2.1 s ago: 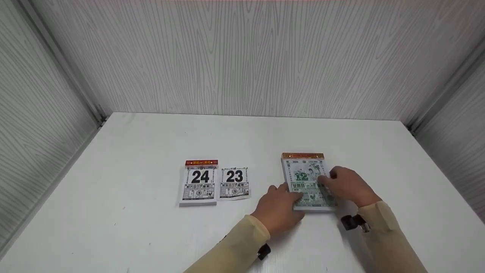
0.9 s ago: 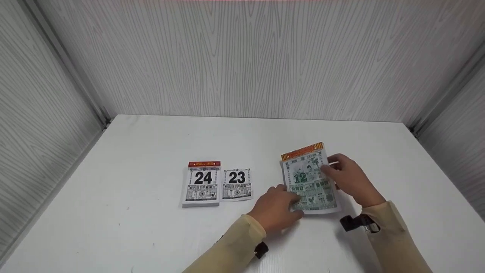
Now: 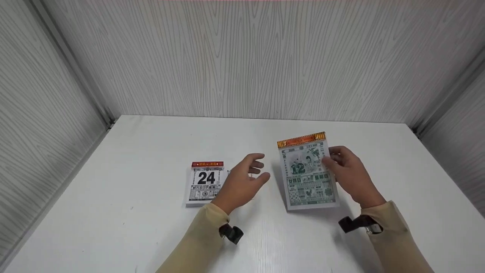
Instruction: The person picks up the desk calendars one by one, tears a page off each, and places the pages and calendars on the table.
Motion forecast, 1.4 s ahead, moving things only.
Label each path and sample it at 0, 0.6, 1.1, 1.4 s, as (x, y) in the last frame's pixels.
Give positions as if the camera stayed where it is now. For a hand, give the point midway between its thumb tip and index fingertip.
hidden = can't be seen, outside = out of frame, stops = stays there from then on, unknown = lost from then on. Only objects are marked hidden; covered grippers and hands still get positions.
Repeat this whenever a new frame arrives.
large green-print tear-off calendar with gold binding: (308, 171) (297, 171) (287, 174) (282, 176)
green-print calendar page numbered 12: (308, 174) (298, 174) (287, 178) (282, 179)
right hand: (320, 150) (311, 150) (301, 153) (298, 155)

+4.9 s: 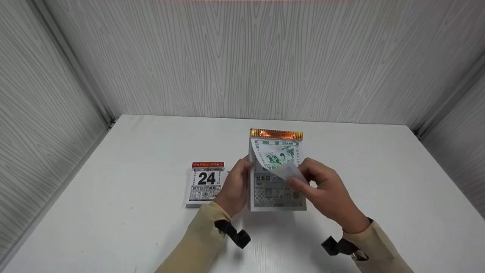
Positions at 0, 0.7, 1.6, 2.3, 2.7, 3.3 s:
green-print calendar page numbered 12: (277, 162) (272, 171) (276, 169) (278, 170) (280, 169) (278, 161)
right hand: (288, 179) (264, 183) (272, 176) (277, 176) (276, 173) (283, 159)

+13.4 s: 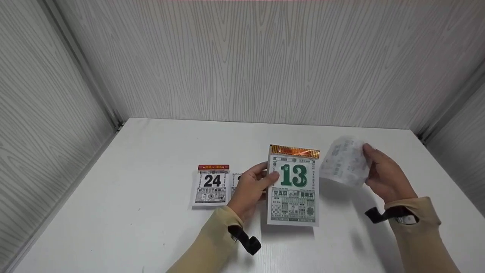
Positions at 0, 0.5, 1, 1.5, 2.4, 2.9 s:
green-print calendar page numbered 12: (346, 162) (343, 166) (343, 165) (343, 167) (339, 172) (339, 185)
left hand: (275, 164) (274, 164) (282, 170) (288, 190) (295, 206) (294, 206)
right hand: (357, 142) (354, 145) (353, 143) (353, 144) (326, 176) (325, 184)

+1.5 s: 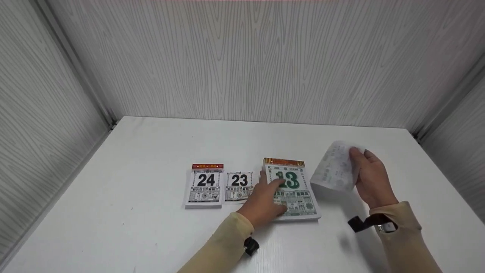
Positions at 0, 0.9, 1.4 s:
green-print calendar page numbered 12: (336, 167) (333, 172) (333, 184)
left hand: (282, 189) (288, 205) (288, 205)
right hand: (347, 143) (320, 176) (319, 183)

